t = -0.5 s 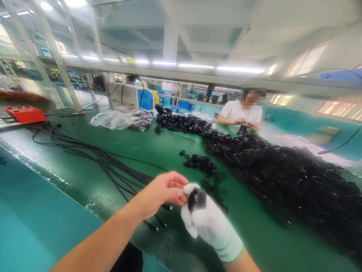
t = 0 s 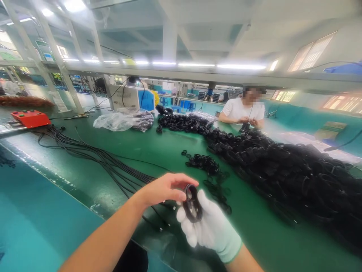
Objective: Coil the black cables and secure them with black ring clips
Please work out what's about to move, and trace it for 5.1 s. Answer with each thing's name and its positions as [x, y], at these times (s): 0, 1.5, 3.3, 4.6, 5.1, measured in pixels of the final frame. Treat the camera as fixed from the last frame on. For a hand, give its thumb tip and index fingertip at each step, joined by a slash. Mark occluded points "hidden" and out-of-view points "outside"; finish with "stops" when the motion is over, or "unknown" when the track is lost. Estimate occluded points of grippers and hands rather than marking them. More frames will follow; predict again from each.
black cable: [192, 203] [202, 198] [317, 201] hidden hidden
black cable: [126, 158] [126, 158] [126, 158] [126, 158] [142, 169]
left hand: [188, 197]/[199, 184] [183, 180]/[182, 177] [164, 206]/[163, 205] [125, 200]/[129, 192] [155, 166]/[155, 162]
right hand: [198, 190]/[179, 203] [208, 193]/[190, 189] [312, 195]/[315, 187] unknown

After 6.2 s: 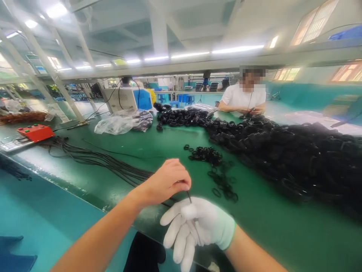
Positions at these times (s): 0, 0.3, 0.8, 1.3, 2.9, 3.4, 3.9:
black cable: [187, 191] [186, 179] [193, 205] [208, 195] [200, 197] [188, 213] [195, 195]
left hand: [190, 182]/[189, 191] [180, 184]/[181, 190] [187, 194]/[183, 197] unknown
right hand: [181, 212]/[164, 224] [224, 169]/[216, 173] [199, 193]/[181, 197] [209, 175]/[206, 181] [203, 182]/[191, 178] [185, 208]/[174, 209] [195, 180]/[184, 173]

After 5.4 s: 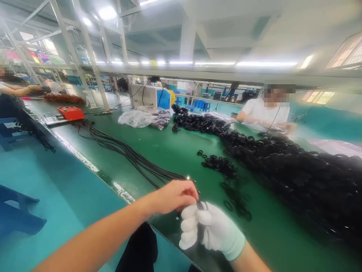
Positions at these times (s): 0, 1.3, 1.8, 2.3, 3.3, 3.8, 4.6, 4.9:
black cable: [200, 222] [200, 234] [200, 248] [205, 221] [203, 212] [206, 208] [209, 214] [263, 191]
left hand: [195, 201]/[197, 202] [190, 225]/[202, 222] [198, 232]/[211, 228] [196, 209]/[213, 216] [196, 202]/[198, 201] [200, 222]/[199, 222] [197, 200]/[202, 200] [224, 200]/[227, 201]

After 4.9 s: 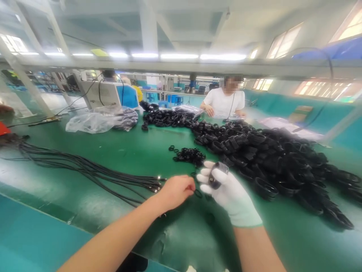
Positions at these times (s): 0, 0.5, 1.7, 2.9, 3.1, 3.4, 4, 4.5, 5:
black cable: [218, 175] [196, 179] [176, 201] [178, 200] [174, 198] [175, 195] [168, 196] [166, 199] [173, 199]
black ring clip: [196, 193] [185, 184] [180, 212] hidden hidden hidden hidden hidden hidden
left hand: [191, 192]/[193, 192] [186, 180]/[182, 187] [177, 224]/[178, 199] [168, 188]/[180, 187] [166, 187]/[176, 186] [165, 191]/[175, 178] [170, 198]/[167, 202] [158, 196]/[169, 188] [164, 191]/[172, 181]
right hand: [215, 168]/[210, 162] [183, 181]/[189, 173] [172, 218]/[175, 178] [182, 186]/[169, 196] [179, 190]/[166, 196] [181, 181]/[163, 196] [164, 209]/[160, 193] [163, 213]/[159, 193] [179, 194]/[164, 195]

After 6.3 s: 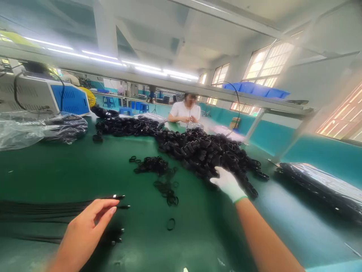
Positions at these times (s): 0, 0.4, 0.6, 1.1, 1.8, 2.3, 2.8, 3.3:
black cable: hidden hidden hidden outside [13, 250] [16, 226] [93, 226] [120, 218]
left hand: [114, 210]/[115, 205] [118, 238]/[124, 232] [84, 250]/[93, 244] outside [12, 255]/[18, 247] [13, 222]/[22, 217] [94, 216]/[99, 220] [123, 211]/[122, 221]
right hand: [213, 179]/[215, 168] [194, 163]/[194, 156] [141, 197]/[146, 183] outside/[69, 247] outside/[93, 247] [101, 236]/[112, 209] [94, 235]/[78, 265] [113, 246]/[83, 266]

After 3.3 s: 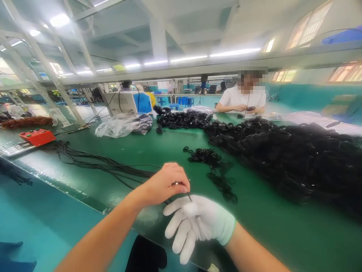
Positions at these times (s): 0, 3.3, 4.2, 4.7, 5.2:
black cable: [188, 193] [195, 196] [190, 201] [185, 205] [180, 221]
left hand: [189, 188]/[189, 195] [175, 208]/[176, 216] [166, 203]/[171, 208] [178, 208]/[175, 214] [179, 207]/[176, 205]
right hand: [185, 211]/[168, 216] [194, 180]/[185, 175] [190, 185]/[183, 180] [180, 196]/[174, 191] [175, 220]/[171, 217]

